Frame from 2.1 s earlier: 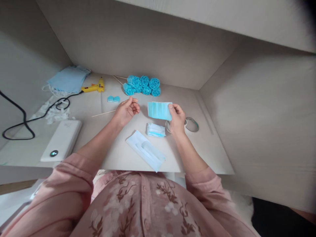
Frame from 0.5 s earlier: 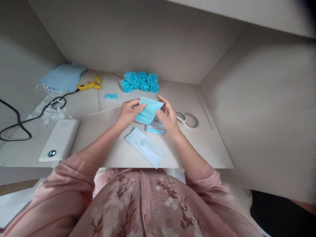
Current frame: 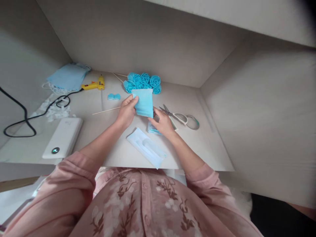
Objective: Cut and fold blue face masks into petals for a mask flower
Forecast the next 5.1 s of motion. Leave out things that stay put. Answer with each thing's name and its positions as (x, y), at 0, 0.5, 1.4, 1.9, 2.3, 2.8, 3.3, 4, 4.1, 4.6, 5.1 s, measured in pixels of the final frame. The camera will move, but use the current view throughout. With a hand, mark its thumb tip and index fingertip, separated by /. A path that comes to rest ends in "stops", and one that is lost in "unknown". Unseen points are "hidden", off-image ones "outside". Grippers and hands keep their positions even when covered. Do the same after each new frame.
blue rectangular face mask piece: (144, 103) (149, 115) (156, 107) stops
left hand: (140, 95)/(142, 98) (149, 107)/(144, 112) (148, 105)/(144, 106) (147, 104)/(143, 105) (147, 104)/(144, 106) (147, 103)/(143, 106) (147, 103)/(143, 106) (148, 103)/(144, 107) (148, 103)/(144, 107) (146, 100)/(142, 105) (146, 101)/(143, 104)
right hand: (148, 119)/(146, 108) (161, 106)/(156, 101) (168, 103)/(166, 106) (168, 103)/(165, 105) (167, 103)/(163, 106) (166, 104)/(166, 112) (167, 104)/(169, 113) stops

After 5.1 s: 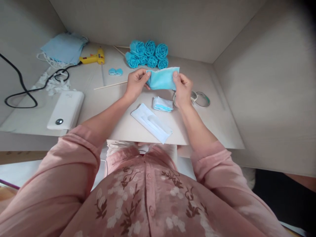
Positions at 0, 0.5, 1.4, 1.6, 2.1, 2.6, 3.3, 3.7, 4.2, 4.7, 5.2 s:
right hand: (176, 72)/(178, 86) (175, 72)/(177, 86) (172, 74)/(177, 87) (172, 74)/(177, 87) (170, 76)/(176, 88) (169, 76)/(176, 89) (171, 75)/(178, 89) (170, 78)/(178, 90) (170, 79)/(177, 91) (171, 77)/(178, 90) (172, 76)/(178, 89)

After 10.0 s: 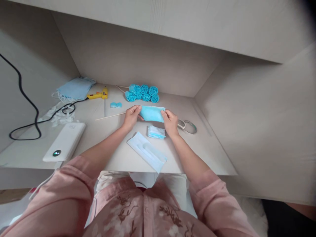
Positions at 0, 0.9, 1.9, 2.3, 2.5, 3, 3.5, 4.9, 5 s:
blue rectangular face mask piece: (152, 114) (153, 113) (149, 97) (148, 111) (150, 120) (148, 113) (158, 110) (165, 122) (163, 123)
left hand: (143, 106)/(142, 110) (144, 105)/(141, 109) (149, 92)/(148, 94) (148, 106)/(147, 109) (153, 115)/(150, 117) (145, 107)/(141, 108) (123, 93)/(124, 97) (129, 107)/(131, 103) (122, 102)/(125, 99)
right hand: (162, 110)/(166, 118) (164, 108)/(166, 117) (152, 108)/(154, 114) (158, 107)/(153, 111) (155, 110)/(155, 114) (155, 111)/(156, 116) (162, 107)/(163, 111) (166, 117)/(167, 118) (166, 117)/(167, 118)

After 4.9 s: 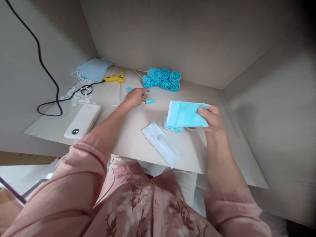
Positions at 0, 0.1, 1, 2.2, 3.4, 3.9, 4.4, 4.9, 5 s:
blue rectangular face mask piece: (188, 115) (185, 116) (184, 110) (178, 111) (181, 106) (171, 115) (163, 87) (174, 97) (174, 98)
left hand: (146, 95)/(148, 90) (139, 89)/(142, 86) (127, 87)/(134, 82) (180, 108)/(169, 110) (176, 103)/(173, 102) (180, 110)/(176, 108) (163, 79)/(159, 84) (175, 90)/(172, 92) (176, 91)/(171, 94)
right hand: (192, 109)/(190, 110) (191, 109)/(190, 111) (192, 107)/(189, 108) (184, 108)/(183, 113) (196, 99)/(195, 109) (181, 106)/(177, 106) (192, 116)/(193, 113) (175, 98)/(176, 101) (175, 98)/(177, 103)

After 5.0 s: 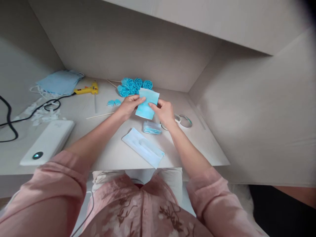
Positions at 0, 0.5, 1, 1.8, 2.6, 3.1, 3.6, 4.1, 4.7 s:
blue rectangular face mask piece: (147, 103) (144, 100) (146, 108) (155, 108) (151, 107) (151, 105) (150, 105) (150, 106) (150, 103)
left hand: (147, 97)/(144, 101) (140, 89)/(135, 99) (145, 97)/(141, 104) (151, 106)/(144, 109) (146, 101)/(141, 103) (146, 105)/(144, 101) (141, 101)/(141, 99) (138, 103)/(138, 102) (141, 100)/(143, 94)
right hand: (148, 103)/(151, 107) (142, 111)/(145, 114) (154, 98)/(153, 95) (168, 99)/(166, 104) (165, 99)/(164, 105) (163, 101)/(161, 101) stops

